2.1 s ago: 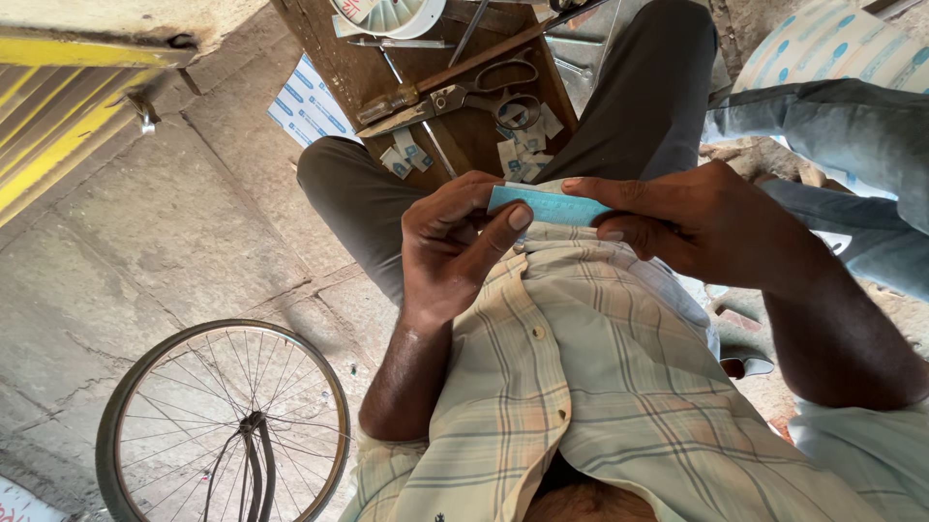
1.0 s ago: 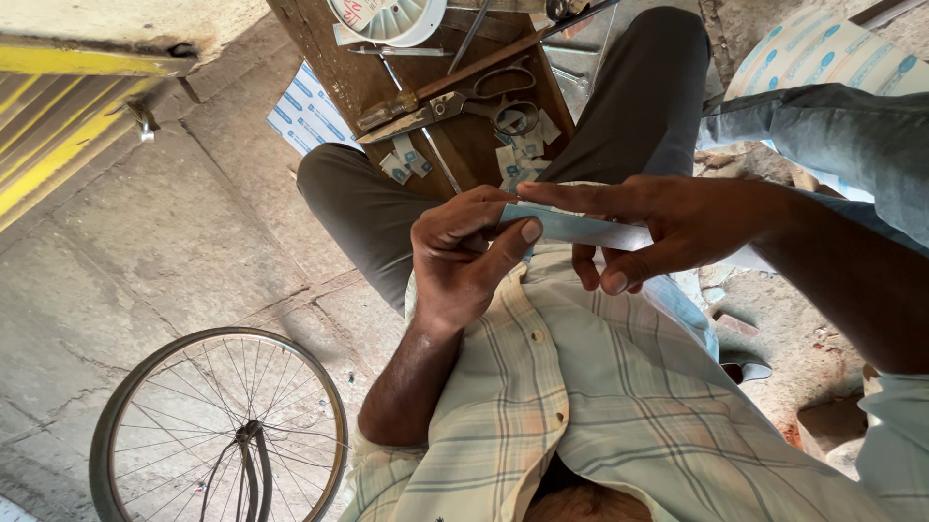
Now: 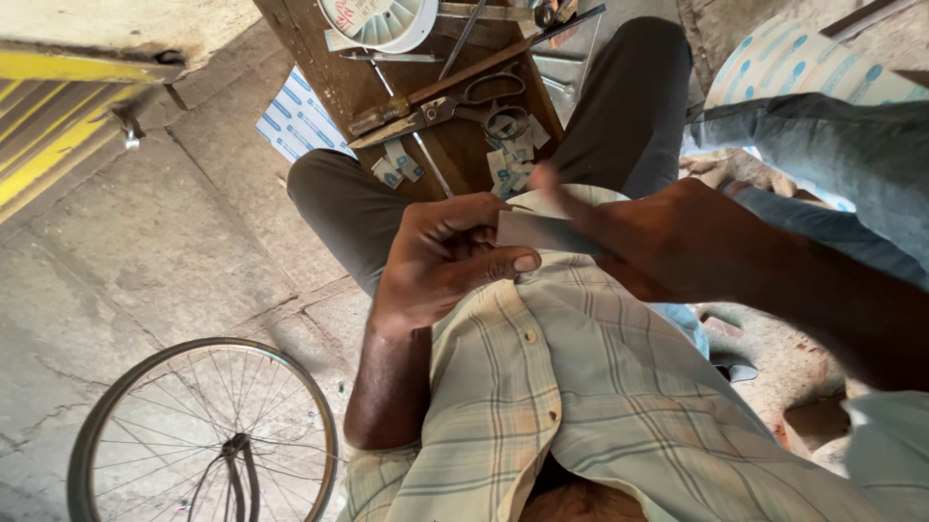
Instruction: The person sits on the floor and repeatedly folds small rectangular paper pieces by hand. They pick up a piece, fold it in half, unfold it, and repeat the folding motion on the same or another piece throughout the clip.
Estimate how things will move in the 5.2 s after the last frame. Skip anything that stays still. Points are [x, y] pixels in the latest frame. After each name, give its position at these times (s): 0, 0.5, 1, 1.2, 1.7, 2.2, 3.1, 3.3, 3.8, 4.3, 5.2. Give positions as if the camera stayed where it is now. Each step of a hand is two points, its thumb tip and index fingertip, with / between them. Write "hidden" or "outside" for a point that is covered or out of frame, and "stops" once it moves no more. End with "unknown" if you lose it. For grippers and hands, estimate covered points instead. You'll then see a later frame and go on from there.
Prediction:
steel ruler: [581, 238] [720, 171] outside outside [820, 178] [674, 157] [659, 173] [660, 161] [637, 198] [620, 250] [683, 226]
small white and blue paper piece: [511, 232] [519, 219] [513, 218] [516, 220] [512, 211] [512, 207] [547, 212] [545, 220] [540, 239] [553, 251] [551, 267]
left hand: [520, 263]/[519, 248] [521, 245]/[517, 232] [514, 244]/[513, 228] [515, 243]/[515, 231] [510, 229]/[517, 218] [516, 223]/[513, 195] [533, 227]/[527, 209] [537, 234]/[534, 214] [535, 239]/[531, 217] [545, 246]/[537, 236] [540, 261]/[532, 252]
right hand: [587, 266]/[547, 176] [663, 173]/[689, 53] [872, 182]/outside outside [733, 197]/[754, 63] [601, 180]/[607, 157] [587, 214]/[567, 194] [573, 213]/[561, 203] [564, 226]/[563, 215] [564, 244]/[574, 234] [591, 246]/[578, 234]

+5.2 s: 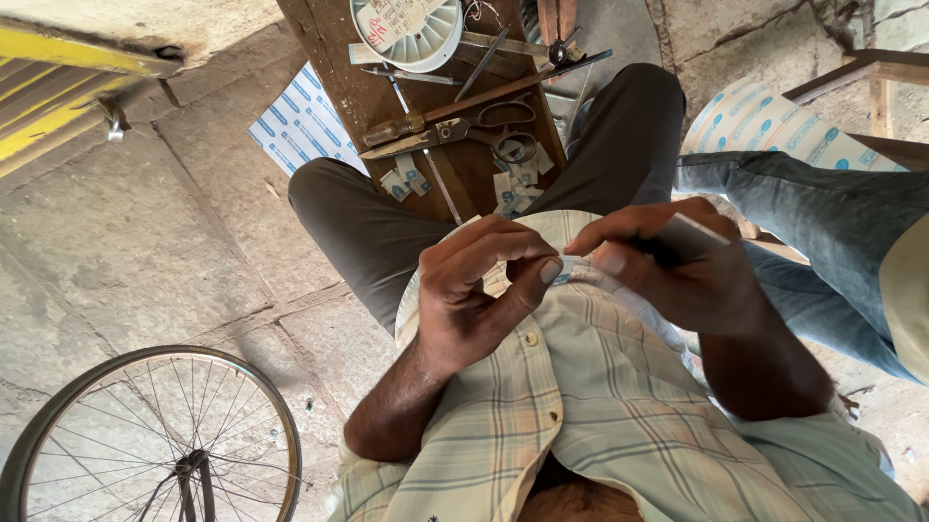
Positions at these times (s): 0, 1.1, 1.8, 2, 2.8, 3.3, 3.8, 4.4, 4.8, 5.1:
steel ruler: [685, 241] [675, 226] [654, 231] [624, 215] [554, 254] [554, 259] [722, 231] [620, 208] [569, 266] [631, 199]
small white and blue paper piece: [563, 271] [571, 280] [550, 256] [554, 255] [551, 284] [558, 298] [458, 269] [526, 240] [531, 250] [523, 212]
left hand: [555, 265]/[549, 256] [562, 267]/[558, 262] [537, 254]/[530, 249] [540, 256]/[532, 249] [551, 286]/[532, 286] [549, 289]/[543, 285] [430, 248]/[448, 248] [516, 235]/[517, 200] [533, 266]/[529, 232] [548, 248]/[540, 227]
right hand: [601, 254]/[588, 243] [588, 262]/[587, 246] [624, 225]/[616, 220] [612, 215]/[603, 202] [562, 265]/[553, 262] [568, 278]/[565, 279] [701, 231]/[674, 249] [552, 242]/[558, 221] [545, 286]/[546, 258] [558, 234]/[556, 222]

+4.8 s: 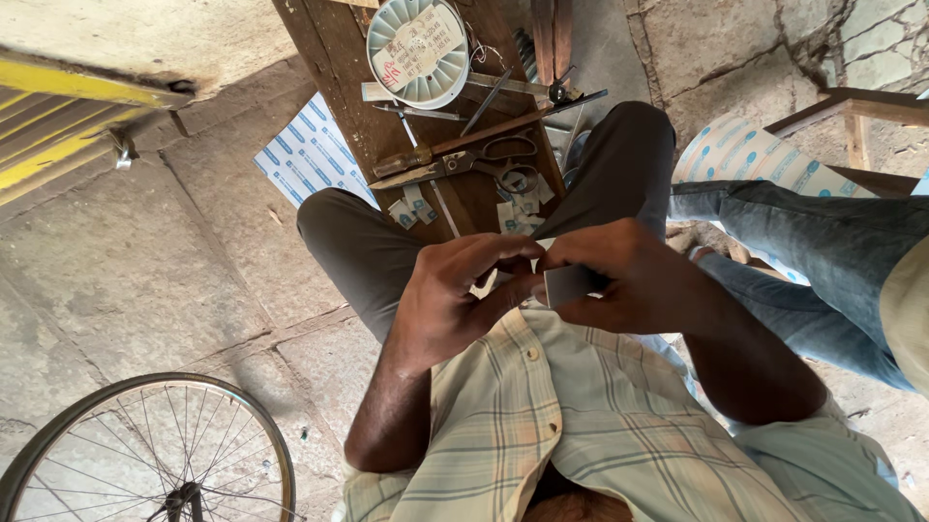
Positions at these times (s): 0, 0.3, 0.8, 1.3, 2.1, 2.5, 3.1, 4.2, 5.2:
steel ruler: [572, 283] [630, 220] [617, 210] [562, 198] [576, 292] [524, 311] [554, 264] [627, 271] [560, 295]
small white and blue paper piece: [536, 267] [527, 231] [505, 225] [519, 239] [537, 291] [554, 327] [529, 271] [482, 309] [533, 296]
left hand: [538, 282]/[534, 250] [552, 265]/[544, 246] [521, 246]/[522, 254] [539, 256]/[533, 263] [556, 312]/[561, 312] [570, 353]/[561, 350] [538, 294]/[536, 293] [491, 332]/[500, 343] [548, 326]/[547, 324]
right hand: [548, 302]/[550, 275] [561, 252]/[559, 240] [569, 264]/[561, 214] [567, 225]/[556, 185] [565, 310]/[542, 258] [602, 332]/[547, 306] [565, 303]/[542, 238] [637, 260]/[571, 234] [559, 316]/[527, 262]

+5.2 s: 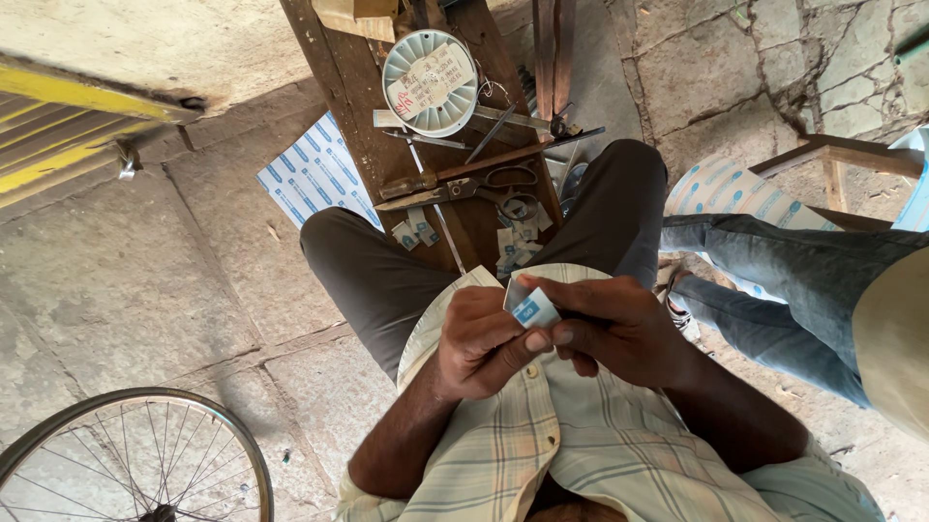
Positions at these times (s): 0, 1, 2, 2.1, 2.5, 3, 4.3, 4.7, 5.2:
steel ruler: [559, 310] [586, 284] [704, 190] [644, 209] [562, 236] [551, 259] [608, 305] [595, 318] [651, 216]
small white and blue paper piece: [534, 310] [531, 300] [496, 237] [497, 238] [506, 244] [507, 239] hidden [514, 282] [518, 267]
left hand: [548, 339]/[547, 337] [540, 324]/[545, 319] [509, 247]/[517, 238] [511, 248]/[518, 241] [521, 265]/[515, 249] [520, 270]/[521, 254] [528, 289]/[525, 281] [528, 299]/[541, 285] [510, 274]/[520, 248]
right hand: [557, 330]/[529, 278] [563, 314]/[550, 248] [742, 137]/[714, 126] [654, 173]/[651, 163] [580, 255]/[567, 214] [567, 278]/[550, 236] [595, 352]/[531, 252] [599, 363]/[528, 277] [616, 236]/[582, 219]

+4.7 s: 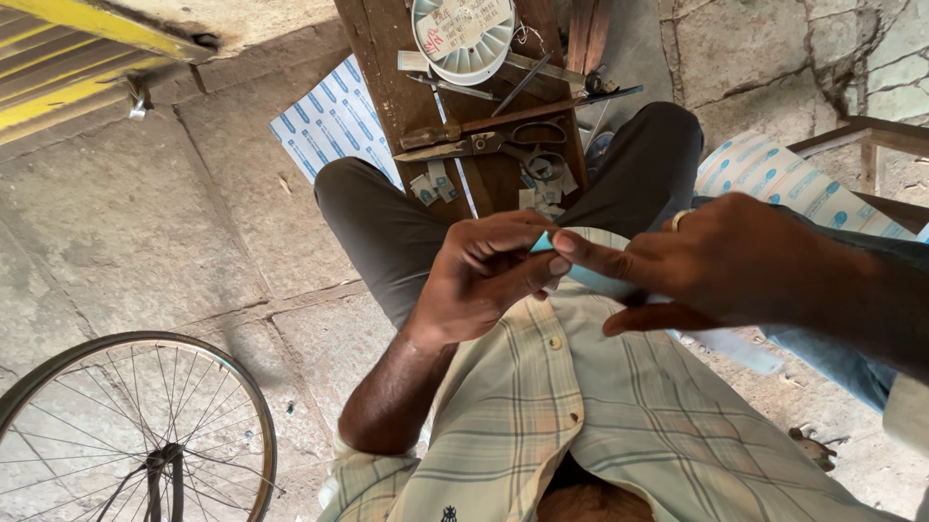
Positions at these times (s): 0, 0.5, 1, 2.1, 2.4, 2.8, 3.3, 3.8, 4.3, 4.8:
steel ruler: [624, 290] [703, 180] [687, 198] [706, 220] [698, 235] [699, 252] [644, 264] [624, 243] [629, 225] [638, 201]
small white and blue paper piece: [543, 244] [549, 227] [575, 240] [584, 260] [580, 258] [584, 270] [571, 267] [564, 260] [548, 261] [511, 241]
left hand: [557, 262]/[572, 249] [540, 234]/[553, 207] [570, 248]/[566, 228] [574, 264]/[572, 246] [581, 269]/[571, 246] [576, 269]/[568, 258] [567, 272]/[562, 255] [553, 253]/[552, 244] [522, 237]/[523, 234] [496, 220]/[495, 217]
right hand: [622, 337]/[556, 242] [659, 201]/[623, 180] [604, 244]/[596, 228] [609, 256]/[607, 253] [608, 256]/[606, 252] [602, 269]/[605, 269] [591, 277]/[586, 264] [589, 262]/[589, 255] [588, 256]/[578, 246] [613, 244]/[598, 213]

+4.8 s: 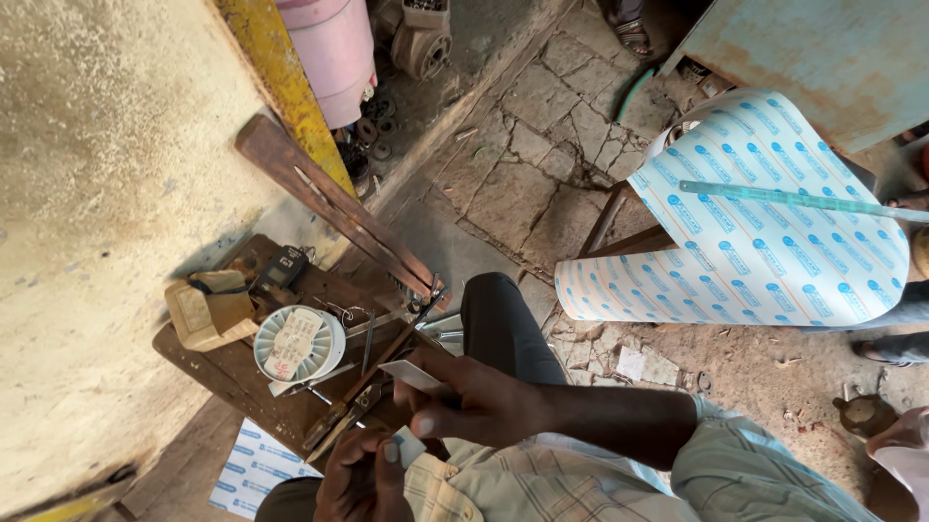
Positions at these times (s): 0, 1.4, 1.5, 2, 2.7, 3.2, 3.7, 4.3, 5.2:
steel ruler: [421, 380] [384, 427] [388, 425] [420, 407] [449, 413] [437, 372] [397, 433] [409, 487] [425, 474]
small white and blue paper piece: [406, 447] [414, 460] [418, 460] [406, 453] [409, 452] [395, 430] [423, 435] [439, 491] [456, 473]
left hand: [384, 442]/[383, 440] [388, 457]/[393, 452] [391, 457]/[399, 451] [395, 453]/[393, 441] [435, 459]/[430, 442] [406, 434]/[423, 434] [437, 448]/[447, 461] [456, 497]/[458, 488] [470, 488]/[464, 499]
right hand: [423, 419]/[408, 404] [415, 436]/[417, 440] [421, 434]/[418, 443] [432, 449]/[425, 416] [433, 448]/[430, 424] [433, 410]/[405, 367] [448, 449]/[394, 402] [464, 462]/[414, 468] [469, 479]/[413, 445]

